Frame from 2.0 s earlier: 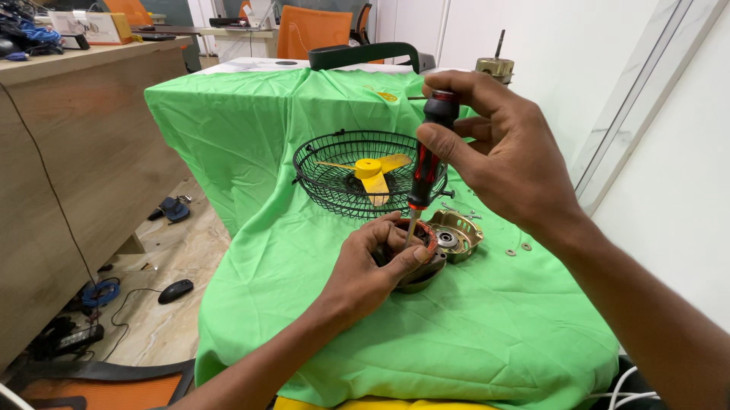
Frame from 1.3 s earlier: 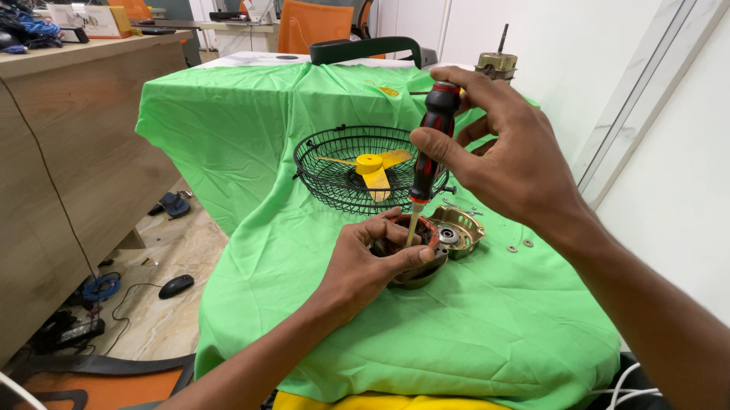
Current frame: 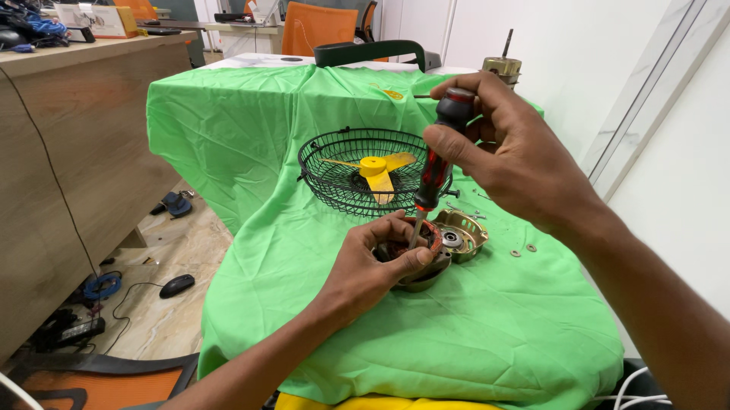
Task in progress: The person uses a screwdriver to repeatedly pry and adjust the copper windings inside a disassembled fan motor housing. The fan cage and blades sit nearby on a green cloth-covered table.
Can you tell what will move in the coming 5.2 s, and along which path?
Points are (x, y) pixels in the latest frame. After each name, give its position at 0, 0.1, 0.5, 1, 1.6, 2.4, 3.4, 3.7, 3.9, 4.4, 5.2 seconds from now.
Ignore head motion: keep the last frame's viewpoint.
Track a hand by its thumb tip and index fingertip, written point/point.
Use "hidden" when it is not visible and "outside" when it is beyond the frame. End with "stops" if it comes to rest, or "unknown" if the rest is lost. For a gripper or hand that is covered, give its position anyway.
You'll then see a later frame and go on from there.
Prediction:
left hand: (430, 253)/(424, 253) (423, 249)/(432, 248) (432, 257)/(429, 254) (424, 248)/(423, 252) (416, 245)/(424, 249) (426, 255)/(426, 254) (431, 252)/(438, 249) (423, 247)/(433, 248) (418, 243)/(425, 245) (423, 246)/(424, 254) (415, 239)/(431, 252)
right hand: (435, 136)/(439, 103) (438, 124)/(444, 83) (433, 142)/(453, 72) (430, 140)/(440, 91) (433, 142)/(449, 88) (431, 143)/(432, 95) (423, 145)/(440, 87) (427, 148)/(450, 80) (434, 140)/(449, 86) (427, 147)/(453, 89) (432, 138)/(446, 86)

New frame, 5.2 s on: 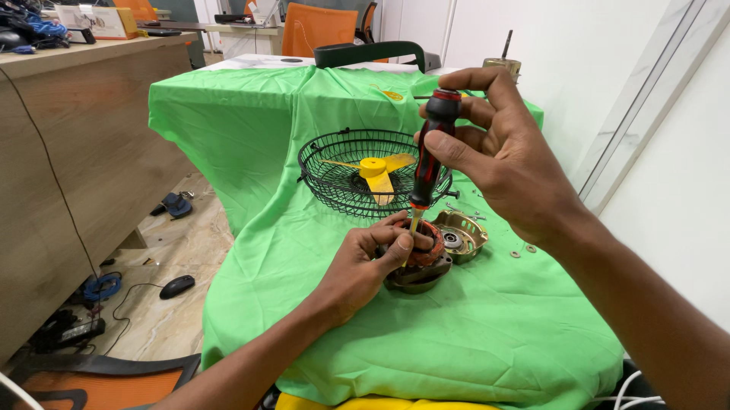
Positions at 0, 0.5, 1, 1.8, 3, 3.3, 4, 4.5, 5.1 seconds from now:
left hand: (415, 240)/(431, 253) (417, 243)/(421, 252) (421, 252)/(424, 251) (417, 250)/(423, 249) (424, 256)/(420, 251) (417, 242)/(432, 250) (410, 243)/(429, 248) (416, 250)/(414, 252) (418, 250)/(427, 250)
right hand: (431, 139)/(445, 87) (423, 142)/(451, 89) (434, 128)/(442, 83) (415, 161)/(440, 92) (405, 170)/(432, 88) (416, 161)/(433, 80) (411, 165)/(433, 83) (413, 159)/(437, 87) (421, 146)/(438, 83)

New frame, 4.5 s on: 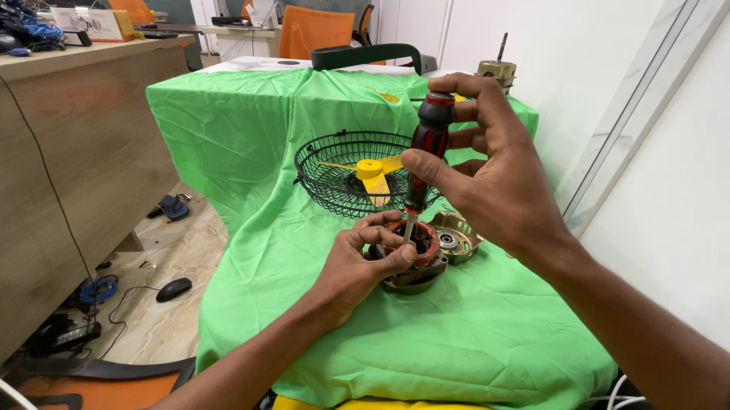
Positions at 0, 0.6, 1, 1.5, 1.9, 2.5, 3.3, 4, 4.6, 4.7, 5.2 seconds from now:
left hand: (413, 252)/(411, 254) (415, 252)/(424, 252) (411, 250)/(418, 253) (414, 249)/(425, 257) (409, 247)/(421, 251) (410, 251)/(422, 254) (410, 248)/(426, 259) (407, 252)/(414, 256) (420, 265)/(399, 269) (419, 261)/(410, 255) (423, 264)/(421, 251)
right hand: (409, 162)/(433, 90) (416, 149)/(433, 87) (412, 145)/(440, 90) (414, 146)/(435, 88) (420, 147)/(436, 78) (423, 142)/(448, 69) (415, 148)/(439, 79) (412, 153)/(427, 81) (407, 160)/(433, 91) (415, 149)/(441, 76) (409, 155)/(436, 91)

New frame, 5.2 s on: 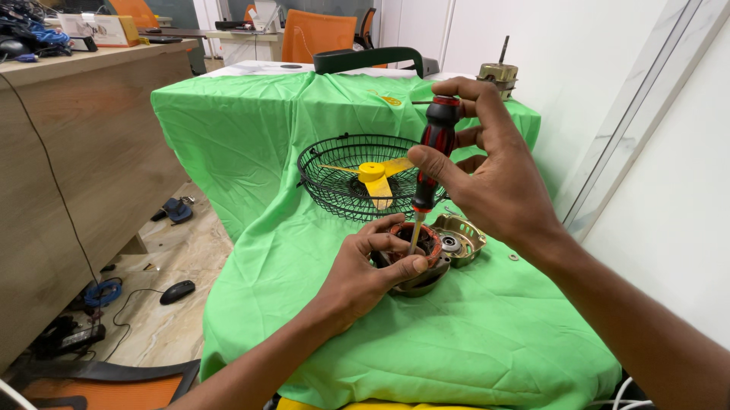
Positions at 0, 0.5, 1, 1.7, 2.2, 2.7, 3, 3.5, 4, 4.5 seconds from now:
black and red screwdriver: (430, 170) (427, 168) (419, 165) (417, 161) (413, 166) (419, 163) stops
left hand: (425, 267)/(424, 253) (428, 261)/(435, 241) (411, 275)/(420, 223) (402, 246)/(422, 231) (411, 258)/(409, 242) (406, 245)/(418, 243) (411, 250)/(411, 245) (404, 244)/(412, 246) (404, 242)/(418, 242) (410, 250)/(409, 249)
right hand: (412, 157)/(438, 93) (417, 153)/(434, 92) (417, 151)/(437, 88) (403, 168)/(438, 72) (408, 168)/(438, 80) (412, 159)/(437, 84) (405, 167)/(442, 92) (416, 158)/(443, 96) (425, 149)/(449, 75) (422, 151)/(451, 79)

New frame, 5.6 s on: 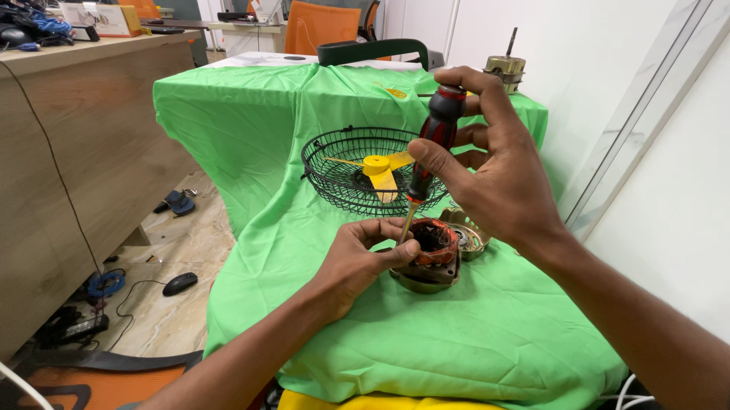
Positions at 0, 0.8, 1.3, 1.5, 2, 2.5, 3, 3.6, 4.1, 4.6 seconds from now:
motor stator with copper windings in housing: (427, 255) (427, 254) (427, 256) (426, 256) (427, 256) (427, 257) (438, 259) (443, 262) stops
left hand: (414, 246)/(410, 245) (403, 232)/(416, 236) (404, 230)/(422, 242) (410, 239)/(411, 236) (413, 242)/(411, 240) (406, 232)/(415, 236) (413, 249)/(422, 226) (416, 258)/(408, 252) (419, 267)/(414, 255) (420, 266)/(414, 254)
right hand: (417, 151)/(441, 82) (424, 141)/(445, 74) (416, 149)/(440, 74) (414, 155)/(440, 82) (409, 154)/(441, 72) (410, 159)/(440, 84) (429, 139)/(442, 73) (423, 151)/(455, 85) (433, 139)/(447, 78) (427, 149)/(448, 78)

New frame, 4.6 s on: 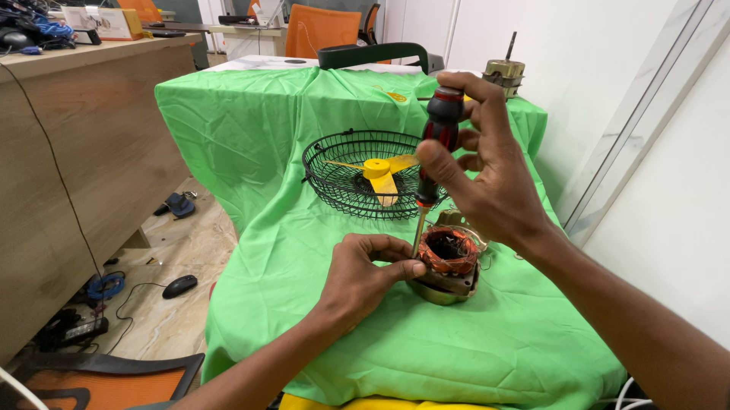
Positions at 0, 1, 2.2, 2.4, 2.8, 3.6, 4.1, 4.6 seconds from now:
left hand: (420, 268)/(414, 257) (415, 255)/(414, 253) (426, 274)/(413, 271) (418, 262)/(410, 260) (418, 261)/(408, 260) (425, 272)/(406, 271) (446, 291)/(412, 290) (413, 258)/(412, 249)
right hand: (428, 152)/(448, 82) (442, 138)/(465, 83) (404, 181)/(424, 80) (411, 171)/(437, 69) (403, 173)/(431, 83) (412, 164)/(438, 80) (418, 163)/(445, 88) (418, 159)/(433, 80)

